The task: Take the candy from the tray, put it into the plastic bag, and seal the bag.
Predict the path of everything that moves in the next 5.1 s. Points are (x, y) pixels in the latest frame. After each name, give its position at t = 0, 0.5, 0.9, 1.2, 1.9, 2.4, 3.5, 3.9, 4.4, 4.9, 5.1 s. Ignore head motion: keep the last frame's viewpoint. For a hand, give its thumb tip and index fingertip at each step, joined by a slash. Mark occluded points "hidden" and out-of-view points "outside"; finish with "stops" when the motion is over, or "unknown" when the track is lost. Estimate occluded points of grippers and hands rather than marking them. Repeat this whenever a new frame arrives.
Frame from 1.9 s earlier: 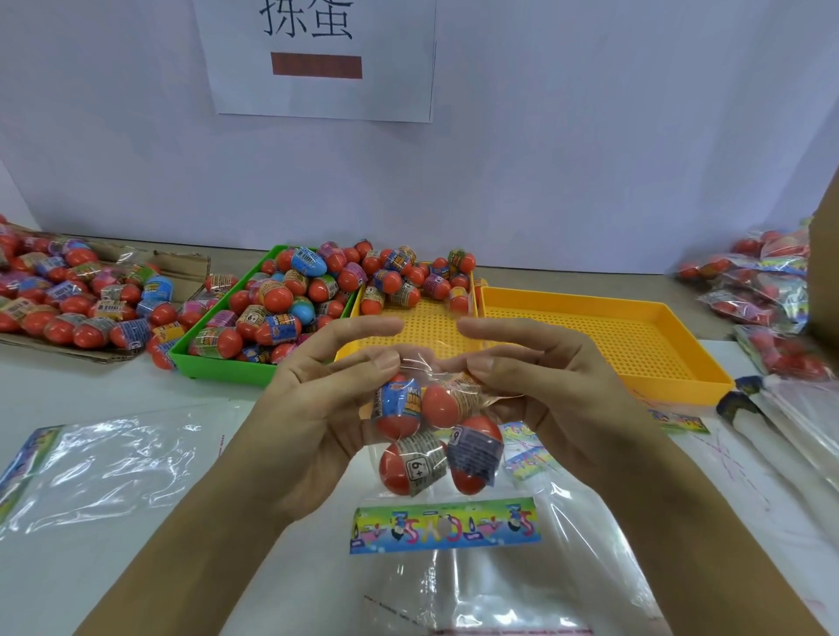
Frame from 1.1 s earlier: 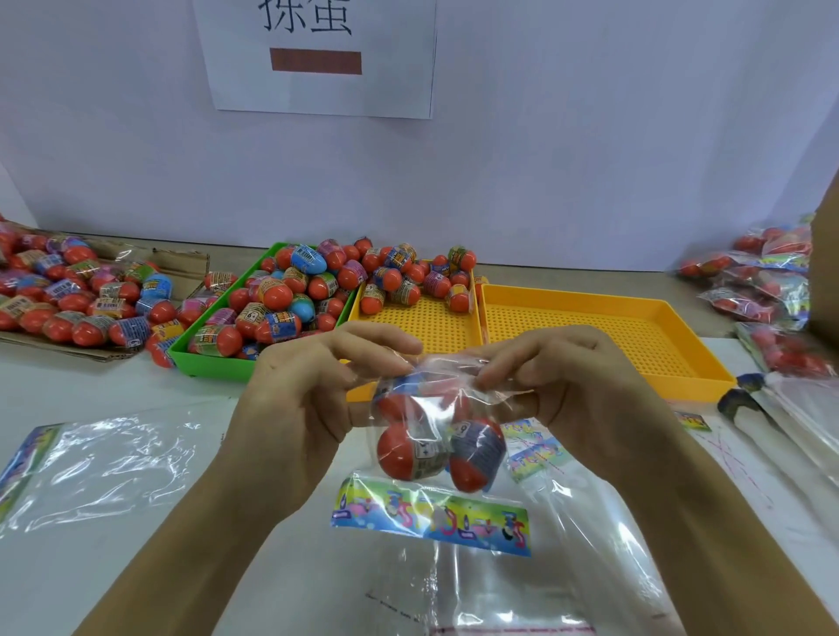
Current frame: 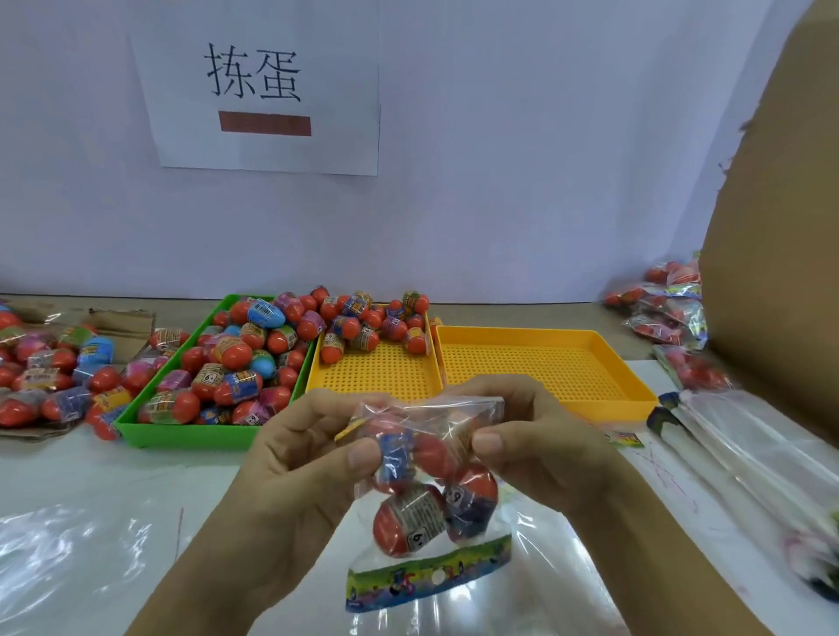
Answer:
clear bag of four candy eggs: (430, 498) (580, 329) (649, 252) stops
clear bag with colorful header: hidden hidden (470, 514) (449, 531) (418, 467) (396, 479) (404, 474) (410, 486) (411, 502) (404, 501) (374, 462)
left hand: (379, 473)/(373, 428) (395, 538)/(379, 553) unknown

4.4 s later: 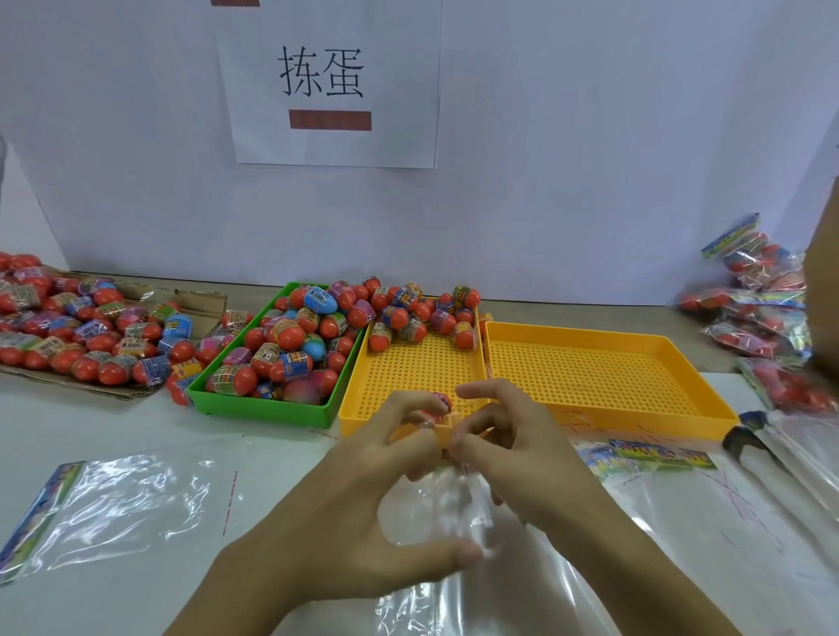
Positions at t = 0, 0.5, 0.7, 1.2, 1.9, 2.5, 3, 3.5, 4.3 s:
clear bag with colorful header: (443, 492) (436, 490) (409, 447) (361, 406) (363, 451) (381, 475) (359, 410) (357, 420) (369, 453)
red egg with pink wrapper: (438, 404) (438, 404) (438, 404) (415, 350) (417, 395) (415, 423) (325, 440) hidden hidden
red egg with orange wrapper: (463, 336) (463, 336) (463, 336) (463, 336) (463, 336) (463, 336) (463, 336) (461, 334) (395, 401)
left hand: (488, 550)/(472, 493) (463, 556)/(439, 491) (419, 495)/(388, 441) (365, 437)/(348, 411) (407, 463)/(399, 426) (426, 490)/(420, 452) (371, 396)/(318, 368) (386, 437)/(354, 413) (400, 455)/(387, 404)
right hand: (445, 437)/(447, 388) (417, 477)/(417, 414) (444, 387)/(442, 383) (397, 344)/(413, 333) (437, 359)/(419, 360) (416, 418)/(430, 397) (409, 380)/(409, 392) (454, 334)/(449, 314) (386, 372)/(377, 393)

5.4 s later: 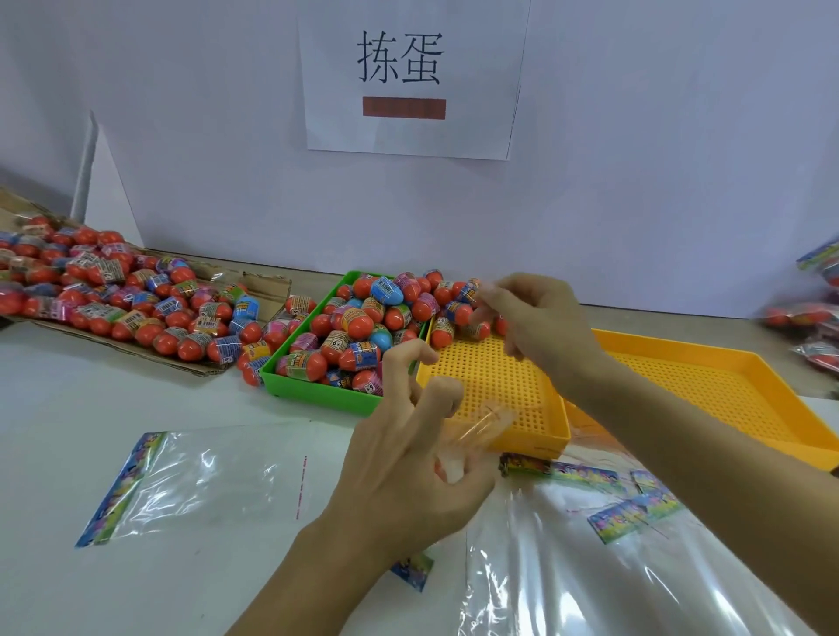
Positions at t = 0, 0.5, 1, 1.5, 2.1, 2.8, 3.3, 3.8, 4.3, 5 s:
clear bag with colorful header: (452, 459) (440, 452) (454, 504) (473, 503) (489, 541) (493, 560) (497, 569) (497, 573) (516, 587) (463, 602)
red egg with blue wrapper: hidden (474, 333) (516, 372) (530, 420) (544, 531) (510, 544) (501, 549) hidden hidden (517, 561)
red egg with blue wrapper: hidden hidden (509, 394) (560, 452) (573, 570) (595, 558) (548, 543) (514, 578) (507, 584) (494, 619)
left hand: (472, 415)/(465, 388) (472, 458)/(447, 416) (516, 542)/(496, 480) (529, 536)/(531, 479) (548, 594)/(542, 546) (565, 635)/(521, 548) outside/(505, 553) outside/(532, 549) outside/(594, 558) (545, 545)/(516, 542)
right hand: (482, 282)/(472, 296) (456, 340)/(453, 328) (491, 408)/(487, 385) (558, 466)/(541, 428) (539, 515)/(511, 506) (617, 632)/(577, 545) (556, 575)/(548, 514) (527, 595)/(523, 571) (521, 543)/(541, 543) (589, 518)/(574, 532)

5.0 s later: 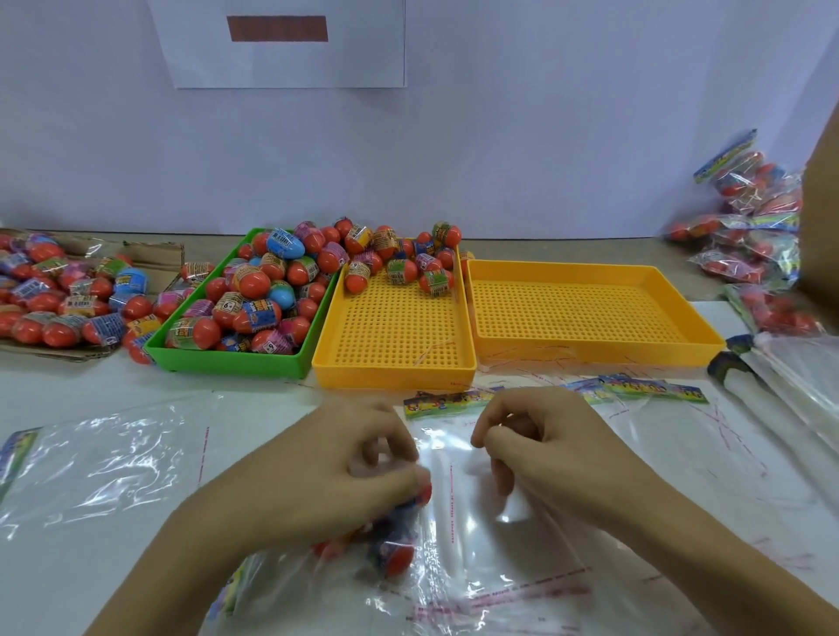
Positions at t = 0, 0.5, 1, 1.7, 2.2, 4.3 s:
clear bag with colorful header: (361, 538) (377, 433) (384, 388) (407, 374) (398, 386) hidden
red egg with pink wrapper: (333, 543) (347, 456) (373, 429) (388, 416) (372, 430) hidden
red egg with orange wrapper: hidden (385, 443) (398, 399) (436, 406) (421, 423) hidden
red egg with blue wrapper: (414, 490) (378, 387) (357, 360) (377, 343) (368, 382) hidden
red egg with blue wrapper: (392, 547) (419, 398) (396, 341) (428, 336) (418, 368) hidden
left hand: (435, 470)/(418, 473) (358, 343)/(352, 350) (332, 325)/(323, 325) (420, 383)/(405, 339) (363, 327)/(398, 343) unknown
right hand: (489, 439)/(474, 454) (487, 365)/(455, 382) (386, 324)/(375, 345) (431, 313)/(409, 321) (424, 324)/(411, 320) unknown

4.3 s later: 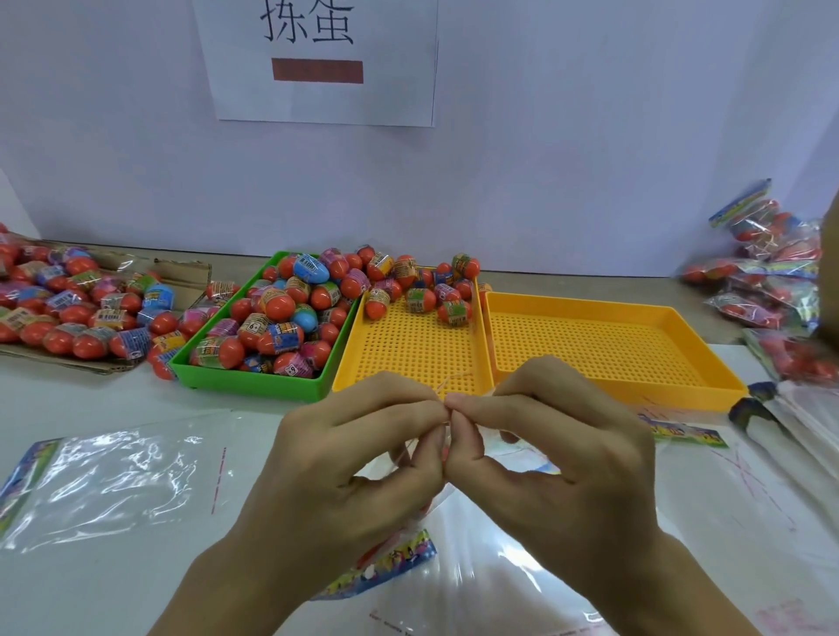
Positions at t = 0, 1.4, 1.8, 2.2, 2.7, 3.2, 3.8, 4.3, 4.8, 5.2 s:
clear bag with colorful header: hidden hidden hidden hidden (368, 431) (370, 435) (370, 439) (369, 440) (405, 421) (426, 439)
red egg with pink wrapper: hidden hidden hidden hidden (351, 471) (352, 474) (354, 476) (351, 477) (384, 460) (404, 481)
red egg with orange wrapper: hidden hidden hidden hidden (400, 443) (401, 447) (402, 452) (400, 452) (432, 444) (454, 470)
red egg with blue wrapper: hidden hidden hidden hidden (351, 419) (353, 420) (355, 424) (354, 426) (383, 416) (409, 434)
red egg with blue wrapper: hidden hidden hidden hidden (394, 391) (396, 395) (397, 399) (396, 401) (429, 393) (459, 418)

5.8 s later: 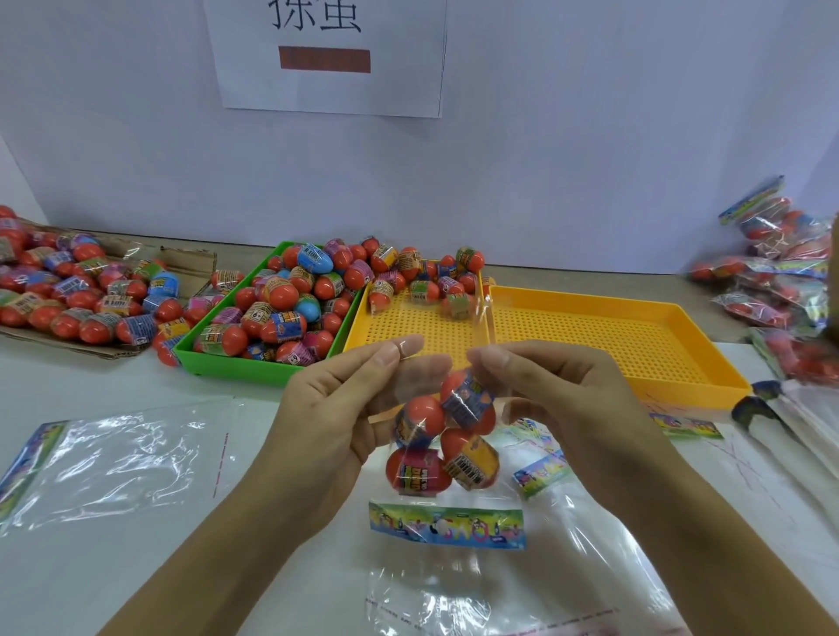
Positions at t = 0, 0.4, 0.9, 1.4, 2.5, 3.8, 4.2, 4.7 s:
clear bag with colorful header: (442, 426) (459, 448) (451, 477) (438, 481) (444, 414) (776, 282) stops
clear bag with colorful header: (485, 570) (485, 570) (485, 570) (485, 570) (485, 570) (415, 351) (415, 412) (394, 435)
red egg with pink wrapper: (418, 471) (431, 483) (419, 485) (406, 486) (402, 437) hidden hidden hidden
red egg with orange wrapper: (469, 458) (486, 466) (490, 484) (478, 486) (463, 439) hidden hidden hidden
red egg with blue wrapper: (418, 422) (430, 428) (429, 424) (419, 425) (433, 397) hidden hidden hidden
red egg with blue wrapper: (468, 401) (483, 407) (493, 419) (484, 425) (470, 378) hidden hidden hidden
left hand: (385, 352)/(424, 342) (390, 363)/(431, 341) (406, 372)/(430, 358) (381, 390)/(414, 394) (417, 393)/(407, 337) (382, 365)/(388, 374) (355, 328)/(398, 336) (376, 347)/(373, 338)
right hand: (495, 357)/(464, 356) (515, 368)/(480, 355) (509, 416)/(509, 364) (544, 399)/(509, 395) (473, 408)/(444, 348) (440, 347)/(431, 336) (424, 397)/(433, 413) (574, 284)/(518, 346)

